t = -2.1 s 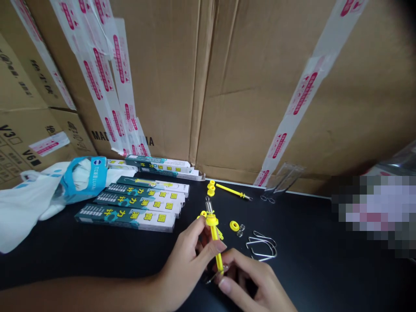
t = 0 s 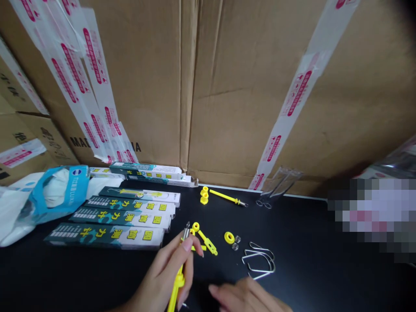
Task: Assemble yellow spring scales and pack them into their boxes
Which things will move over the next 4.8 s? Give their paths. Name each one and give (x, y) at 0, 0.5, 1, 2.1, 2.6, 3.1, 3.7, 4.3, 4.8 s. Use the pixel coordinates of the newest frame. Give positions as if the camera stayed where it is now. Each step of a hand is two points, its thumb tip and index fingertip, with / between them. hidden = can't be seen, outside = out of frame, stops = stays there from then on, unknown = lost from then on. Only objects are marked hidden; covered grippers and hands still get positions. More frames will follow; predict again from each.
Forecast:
yellow rod with spring and hook: (179, 277) (203, 270) (206, 276) (190, 293) (192, 289) (194, 288) (197, 288) (198, 290) (197, 293)
flat yellow slotted connector: (208, 243) (209, 245) (230, 265) hidden hidden hidden (235, 283) (230, 277) (225, 280)
left hand: (191, 236)/(199, 256) (209, 265)/(210, 270) (211, 271)/(219, 272) (212, 279)/(215, 288) (210, 276)/(214, 287) (205, 282)/(212, 284) (202, 281)/(212, 284) (203, 283)/(212, 289) (203, 283)/(209, 294)

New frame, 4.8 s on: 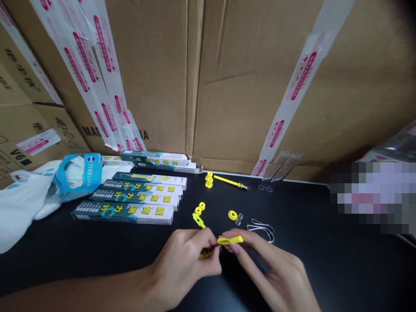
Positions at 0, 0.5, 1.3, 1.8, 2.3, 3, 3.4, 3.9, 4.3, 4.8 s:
left hand: (209, 248)/(215, 256) (209, 249)/(214, 257) (211, 249)/(213, 258) (213, 248)/(217, 251) (217, 252)/(220, 254) (220, 255)/(221, 258) (220, 247)/(218, 248) (219, 250)/(222, 253) (220, 252)/(221, 255) (218, 251)/(219, 256)
right hand: (235, 250)/(226, 240) (235, 251)/(224, 242) (237, 249)/(225, 243) (235, 251)/(226, 242) (231, 255)/(221, 241) (225, 244)/(224, 246) (231, 239)/(226, 237) (227, 237)/(230, 244) (229, 236)/(235, 248) (228, 233)/(238, 251)

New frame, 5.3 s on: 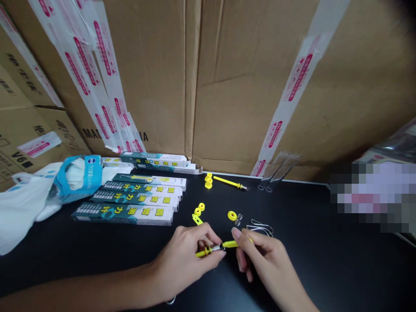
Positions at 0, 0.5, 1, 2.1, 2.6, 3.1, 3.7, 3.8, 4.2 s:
yellow rod with spring and hook: (202, 253) (202, 256) (199, 251) (202, 241) (202, 236) (201, 236) (200, 238) (199, 238) (202, 241)
flat yellow slotted connector: (233, 244) (232, 245) (234, 236) (230, 229) (228, 225) (227, 224) (229, 225) (229, 226) (232, 229)
clear plastic tube: (284, 172) (284, 172) (284, 172) (284, 172) (284, 172) (284, 180) (284, 196) (282, 201) (285, 207)
left hand: (221, 254)/(221, 250) (226, 254)/(225, 260) (223, 242)/(219, 256) (224, 237)/(220, 249) (223, 234)/(219, 245) (221, 233)/(216, 243) (221, 234)/(217, 243) (221, 235)/(217, 243) (223, 238)/(219, 245)
right hand: (228, 233)/(241, 267) (234, 232)/(244, 266) (246, 217)/(239, 208) (236, 230)/(237, 214) (279, 185)/(294, 188) unknown

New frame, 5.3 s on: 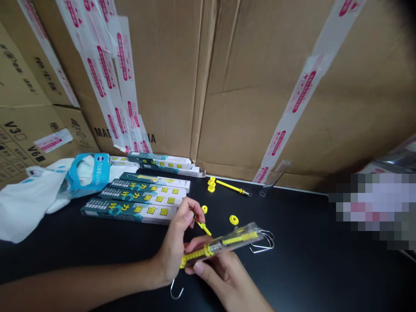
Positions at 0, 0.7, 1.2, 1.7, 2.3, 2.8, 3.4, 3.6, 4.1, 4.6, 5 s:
yellow rod with spring and hook: (197, 255) (194, 252) (192, 251) (206, 235) (196, 262) (204, 251) (207, 260) (205, 259) (205, 256) (221, 243) (207, 230)
flat yellow slotted connector: (239, 238) (238, 230) (231, 223) (246, 215) (235, 220) (249, 222) (261, 245) (257, 242) (256, 235) (274, 240) (250, 219)
clear plastic tube: (224, 244) (233, 234) (234, 223) (249, 215) (219, 237) (230, 235) (226, 254) (224, 253) (225, 249) (261, 243) (237, 223)
left hand: (190, 210)/(198, 219) (190, 206)/(198, 217) (196, 207)/(198, 215) (201, 205)/(205, 221) (194, 211)/(203, 233) (195, 210)/(203, 231) (192, 212)/(201, 238) (191, 214)/(200, 240) (190, 213)/(199, 239) (209, 223)/(208, 251) (203, 220)/(194, 241)
right hand: (195, 260)/(187, 250) (204, 249)/(199, 240) (217, 237)/(208, 230) (230, 225)/(222, 218) (199, 264)/(192, 252) (206, 257)/(200, 241) (188, 275)/(191, 258) (185, 277)/(189, 257) (187, 273)/(188, 257) (220, 247)/(220, 235) (252, 224)/(247, 205)

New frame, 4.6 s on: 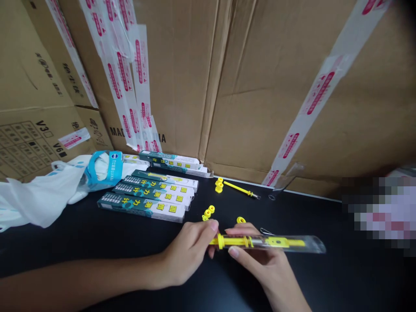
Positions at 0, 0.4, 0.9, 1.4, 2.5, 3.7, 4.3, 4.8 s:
yellow rod with spring and hook: (229, 242) (215, 229) (213, 240) (212, 245) (195, 236) (197, 246) (196, 242) (195, 242)
flat yellow slotted connector: (284, 243) (260, 221) (257, 250) (256, 265) (243, 240) (235, 243) (240, 241) (234, 240)
clear plastic tube: (272, 244) (246, 223) (236, 245) (234, 254) (225, 238) (216, 245) (217, 243) (214, 242)
left hand: (218, 222)/(216, 250) (212, 218)/(202, 239) (200, 216)/(194, 246) (201, 218)/(188, 245) (215, 239)/(211, 236) (212, 250)/(212, 241) (208, 239)/(209, 237) (207, 241)/(203, 241)
right hand: (228, 246)/(228, 234) (262, 225)/(256, 207) (251, 256)/(244, 240) unknown

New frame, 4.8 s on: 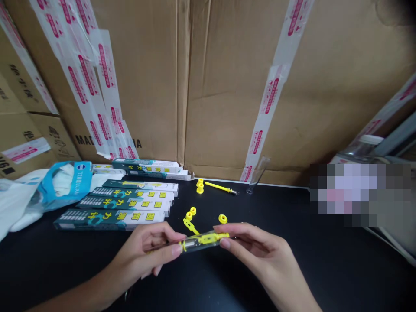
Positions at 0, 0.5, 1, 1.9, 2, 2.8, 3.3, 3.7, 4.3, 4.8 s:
yellow rod with spring and hook: (172, 249) (171, 247) (167, 252) (167, 238) (167, 238) (165, 234) (166, 254) (171, 246) (169, 244) (169, 248)
flat yellow slotted connector: (213, 238) (210, 236) (211, 243) (203, 220) (202, 219) (199, 214) (214, 248) (212, 235) (211, 232) (212, 236)
clear plastic tube: (193, 244) (192, 242) (190, 249) (184, 230) (183, 229) (180, 226) (188, 252) (189, 243) stops
flat yellow slotted connector: (191, 226) (191, 226) (191, 226) (194, 231) (197, 233) (207, 228) (204, 225) stops
yellow end cap: (200, 190) (200, 190) (200, 190) (200, 190) (200, 190) (200, 190) (200, 190) (200, 190) (210, 185) (235, 231)
left hand: (186, 245)/(183, 246) (186, 246)/(183, 246) (185, 249)/(184, 248) (180, 231)/(180, 231) (180, 230)/(180, 230) (179, 227)/(178, 227) (185, 251)/(187, 249) (184, 241)/(188, 239) (184, 240)/(186, 242) (185, 243)/(188, 243)
right hand: (221, 241)/(217, 230) (221, 239)/(220, 234) (225, 235)/(221, 238) (208, 257)/(196, 232) (208, 257)/(196, 232) (216, 253)/(210, 231) (227, 249)/(214, 237) (220, 205)/(220, 196) (208, 186)/(210, 182) (236, 234)/(231, 228)

